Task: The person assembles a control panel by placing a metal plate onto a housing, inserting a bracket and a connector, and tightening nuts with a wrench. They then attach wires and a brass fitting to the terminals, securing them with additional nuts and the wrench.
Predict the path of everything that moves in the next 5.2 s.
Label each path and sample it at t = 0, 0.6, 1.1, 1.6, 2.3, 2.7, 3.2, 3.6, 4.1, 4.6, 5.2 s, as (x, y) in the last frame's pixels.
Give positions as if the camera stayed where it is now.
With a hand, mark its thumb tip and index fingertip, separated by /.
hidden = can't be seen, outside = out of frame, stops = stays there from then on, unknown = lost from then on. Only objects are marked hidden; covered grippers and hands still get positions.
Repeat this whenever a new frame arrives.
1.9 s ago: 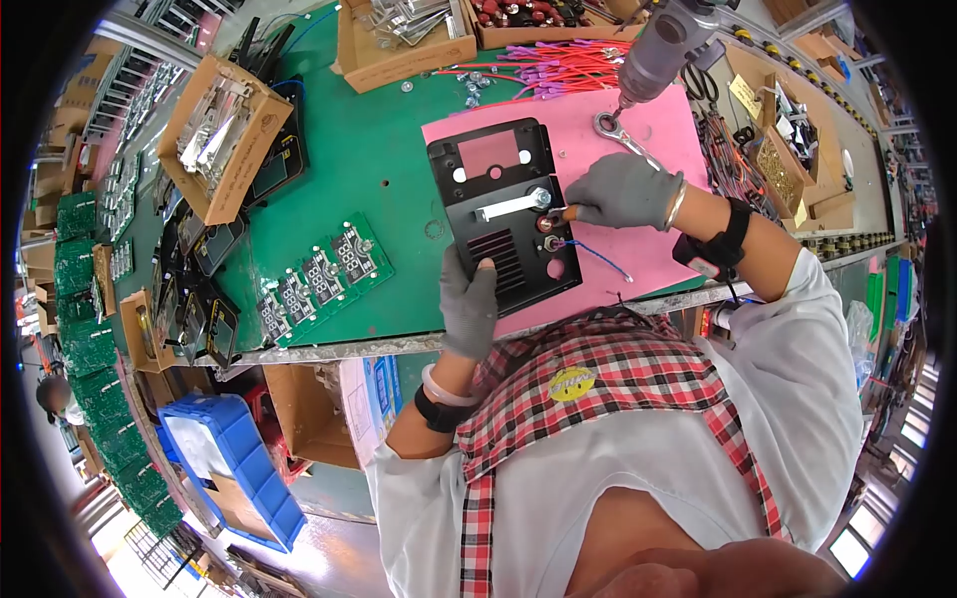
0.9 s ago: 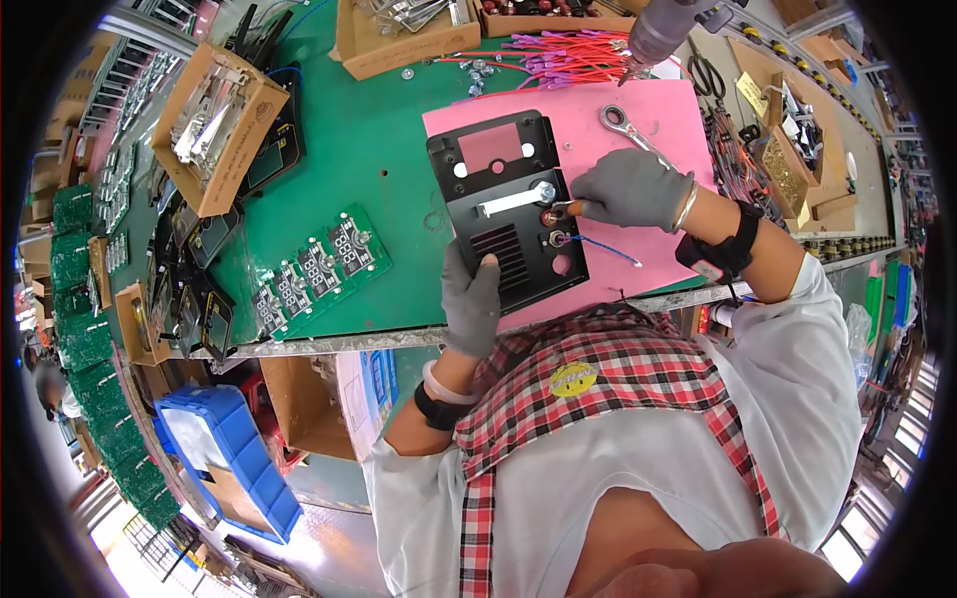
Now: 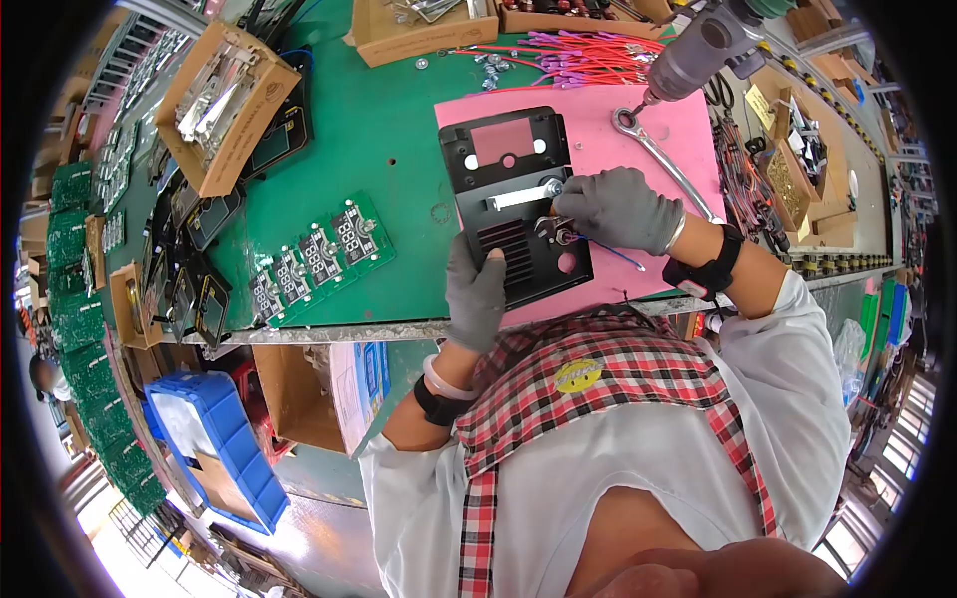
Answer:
small open-end wrench: (568, 224) (570, 220) (569, 228) (563, 229) (588, 199) (567, 200) (577, 221) (591, 203) (579, 210) (578, 222) (627, 218)
left hand: (495, 253)/(489, 223) (494, 253)/(484, 223) (495, 255)/(485, 223) (494, 249)/(482, 220) (495, 250)/(490, 223) (493, 249)/(482, 218) (492, 251)/(484, 221) (498, 250)/(493, 223) (495, 249)/(492, 226) (505, 260)/(483, 223) (536, 261)/(522, 243)
right hand: (576, 223)/(568, 211) (574, 228)/(575, 208) (569, 222)/(569, 210) (566, 221)/(566, 208) (607, 206)/(604, 184) (584, 200)/(586, 184) (579, 222)/(585, 225) (606, 204)/(607, 195) (590, 209)/(595, 200) (584, 228)/(585, 233) (679, 121)/(674, 115)

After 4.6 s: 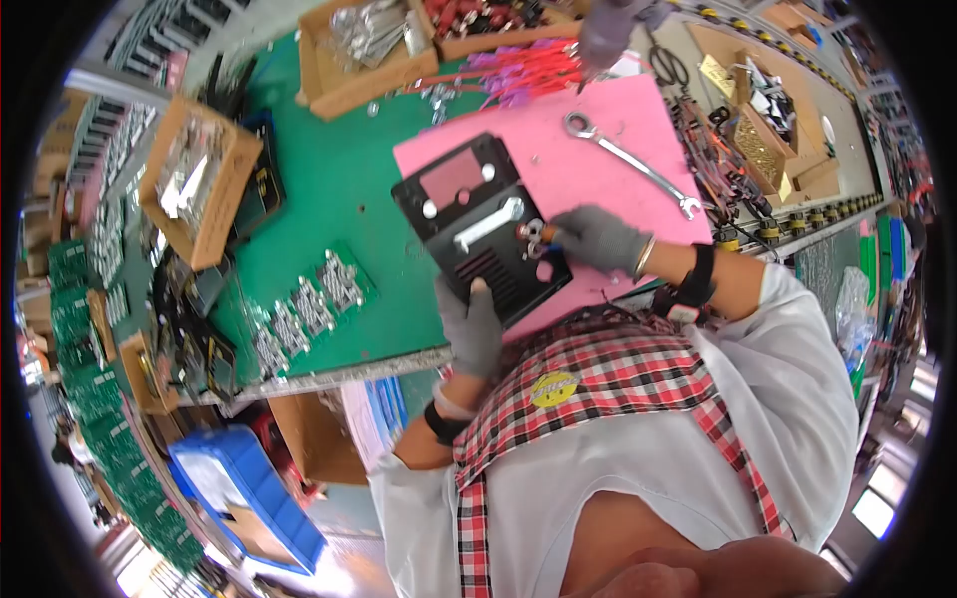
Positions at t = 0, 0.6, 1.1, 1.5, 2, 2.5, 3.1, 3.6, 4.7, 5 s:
small open-end wrench: (547, 233) (595, 219) (595, 219) (595, 219) (595, 219) (595, 219) hidden hidden (593, 219) (610, 182)
red wire with ring terminal: hidden hidden hidden hidden (552, 256) (523, 243) (448, 288) stops
left hand: (477, 285)/(451, 253) (508, 280)/(494, 265) (456, 290)/(444, 283) (553, 285)/(565, 268) (546, 267)/(544, 260) (525, 246)/(522, 240) stops
right hand: (549, 240)/(554, 244) (626, 113)/(622, 108) (582, 66)/(577, 60) (734, 197)/(725, 192) (610, 235)/(585, 232) (550, 165)/(539, 154) (559, 235)/(553, 224) (560, 245)/(560, 226) (600, 224)/(601, 205) (615, 195)/(610, 183)

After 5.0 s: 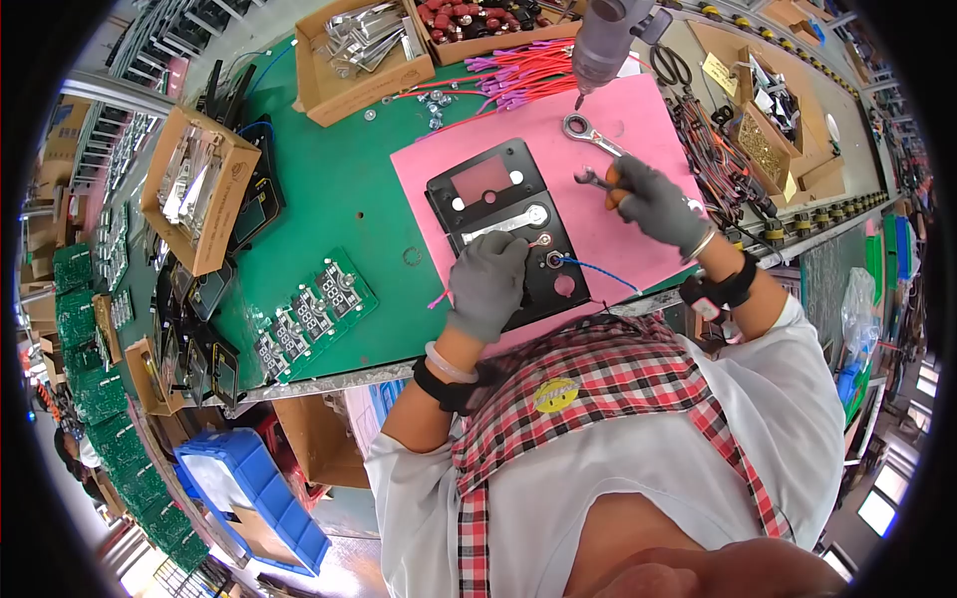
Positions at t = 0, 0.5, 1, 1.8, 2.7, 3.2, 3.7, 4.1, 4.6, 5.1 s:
small open-end wrench: (610, 185) (563, 224) (556, 227) (569, 240) (613, 203) stops
left hand: (520, 257)/(521, 249) (520, 257)/(522, 247) (521, 256)/(521, 247) (527, 263)/(526, 254) (547, 302)/(548, 267) (543, 284)/(543, 269) (539, 296)/(538, 271) (603, 302)/(585, 245) (553, 258)/(530, 221) (521, 230)/(549, 224)
right hand: (614, 199)/(609, 187) (579, 224)/(576, 215) (567, 228)/(575, 215) (576, 244)/(580, 242) (616, 8)/(610, 5) outside outside (618, 234)/(618, 220) (580, 221)/(575, 195) (621, 162)/(623, 124)

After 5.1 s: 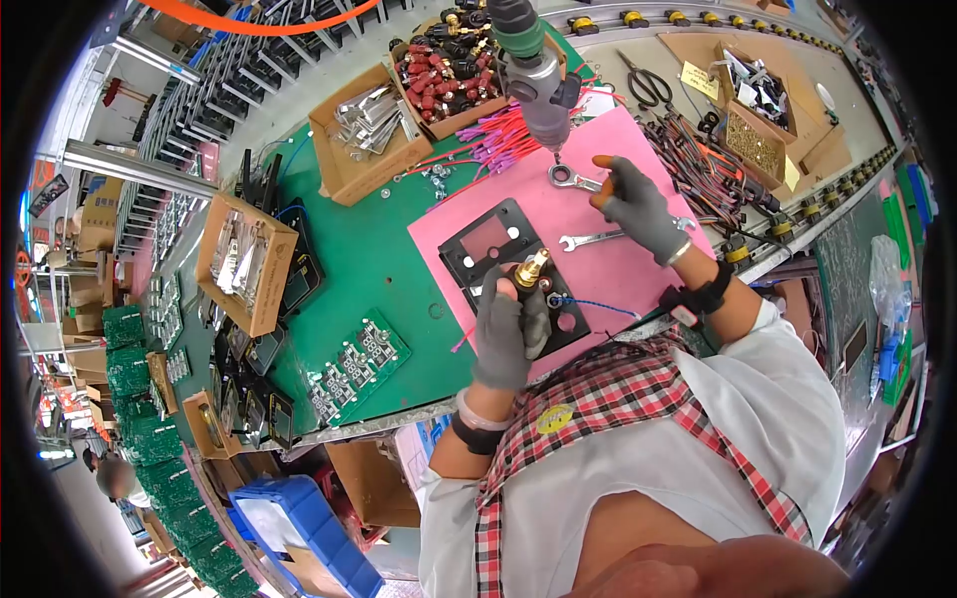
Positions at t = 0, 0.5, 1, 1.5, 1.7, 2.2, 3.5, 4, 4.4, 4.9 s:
black and brass socket connector: (528, 272) (534, 271) (530, 274) (537, 277) (533, 274) (533, 275) (534, 273) (542, 284) stops
large brass nut: (528, 271) (535, 270) (530, 274) (533, 273) (535, 273) (535, 273) (535, 271) (543, 281) (549, 279) (550, 276)
small silver bolt: (543, 254) (552, 251) (538, 259) (540, 257) (541, 256) (543, 256) (562, 239) (587, 208) stops
left hand: (501, 280)/(529, 271) (516, 275)/(538, 270) (508, 280)/(531, 276) (523, 280)/(544, 285) (510, 280)/(539, 274) (515, 278)/(540, 274) (515, 279)/(538, 277) (519, 283)/(547, 289) (523, 285)/(543, 278) (523, 284)/(541, 278)
right hand: (597, 201)/(594, 165) (566, 254)/(558, 226) (589, 218)/(587, 207) (540, 276)/(537, 256) (568, 234)/(550, 201) (569, 254)/(559, 208) (562, 275)/(556, 252) (554, 293)/(539, 267) (559, 295)/(550, 270) (562, 290)/(548, 268)

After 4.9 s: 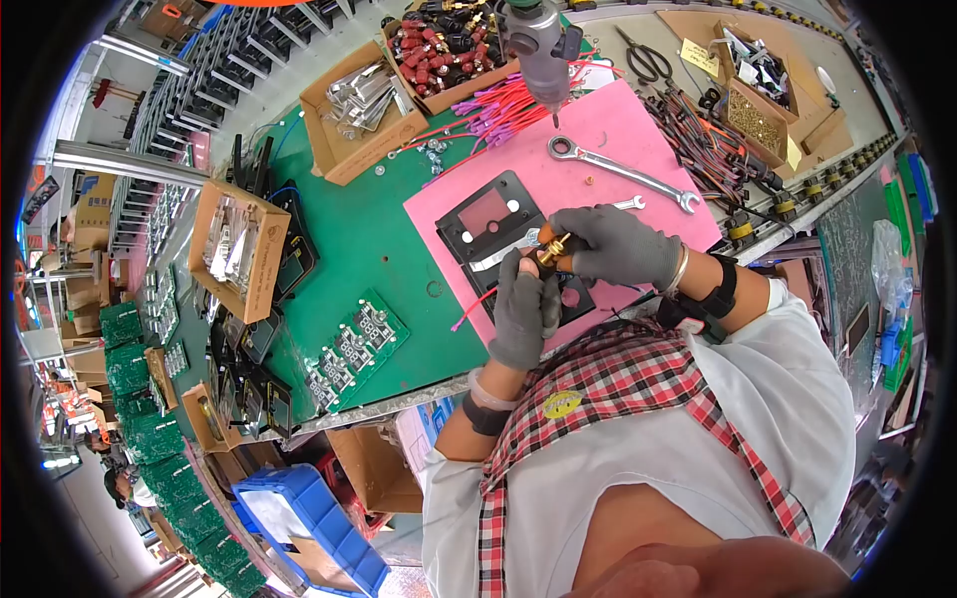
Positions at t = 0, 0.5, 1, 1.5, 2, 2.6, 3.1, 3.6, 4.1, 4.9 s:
black and brass socket connector: (547, 254) (546, 257) (556, 260) (558, 257) (555, 259) (505, 277) (524, 275) (511, 290) (506, 291) (531, 325)
large brass nut: (553, 248) (549, 254) hidden hidden hidden hidden (570, 188) stops
left hand: (525, 257)/(543, 251) (518, 262)/(538, 263) (548, 254)/(563, 272) (544, 256)/(560, 273) (531, 263)/(538, 303) (476, 277)/(512, 282) (486, 275)/(513, 285) (498, 285)/(524, 300) (515, 272)/(540, 294) (500, 325)/(539, 333)
right hand: (566, 263)/(551, 240) (560, 263)/(544, 244) (565, 261)/(558, 241) (570, 262)/(557, 242) (584, 234)/(566, 208) (572, 193)/(567, 185) (557, 298)/(542, 261) (525, 310)/(515, 269) (520, 312)/(509, 283) (586, 252)/(575, 228)

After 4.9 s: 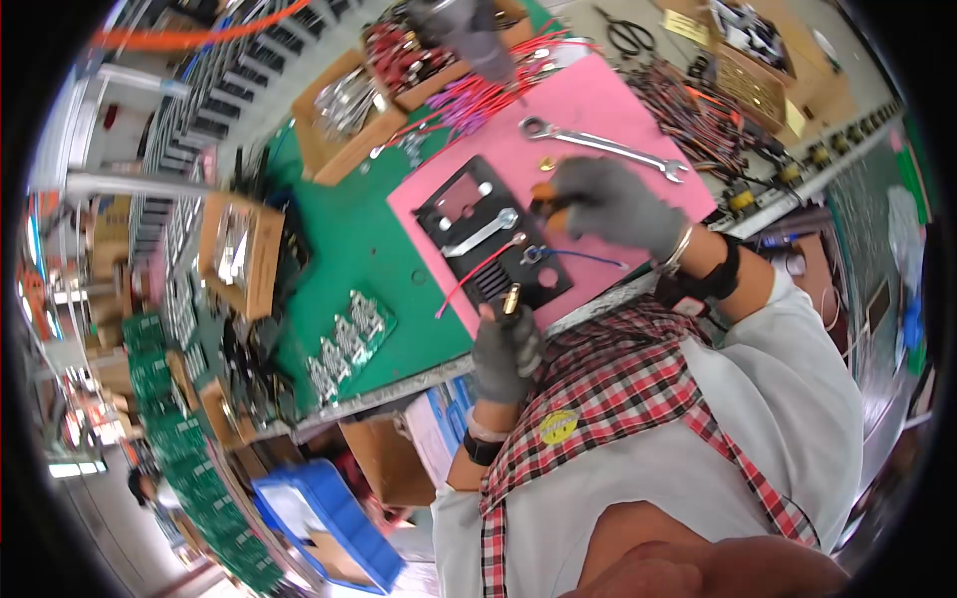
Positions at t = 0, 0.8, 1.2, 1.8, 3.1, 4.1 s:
black metal panel: (490, 241) (511, 251) (511, 285) (481, 290) (473, 292) (472, 236)
black and brass socket connector: (510, 306) (541, 338) (530, 338) (510, 336) (496, 345) hidden
black insulating ring: (544, 208) (465, 191) (472, 217) (466, 216) (466, 237) hidden
left hand: (476, 307)/(520, 315) (527, 341)/(537, 364) (527, 339)/(538, 360) (488, 336)/(509, 365) (479, 357)/(504, 335) (487, 295)/(510, 265)
right hand: (552, 224)/(542, 200) (471, 198)/(461, 182) (477, 223)/(476, 210) (471, 221)/(468, 208) (472, 247)/(466, 228) (518, 288)/(484, 279)

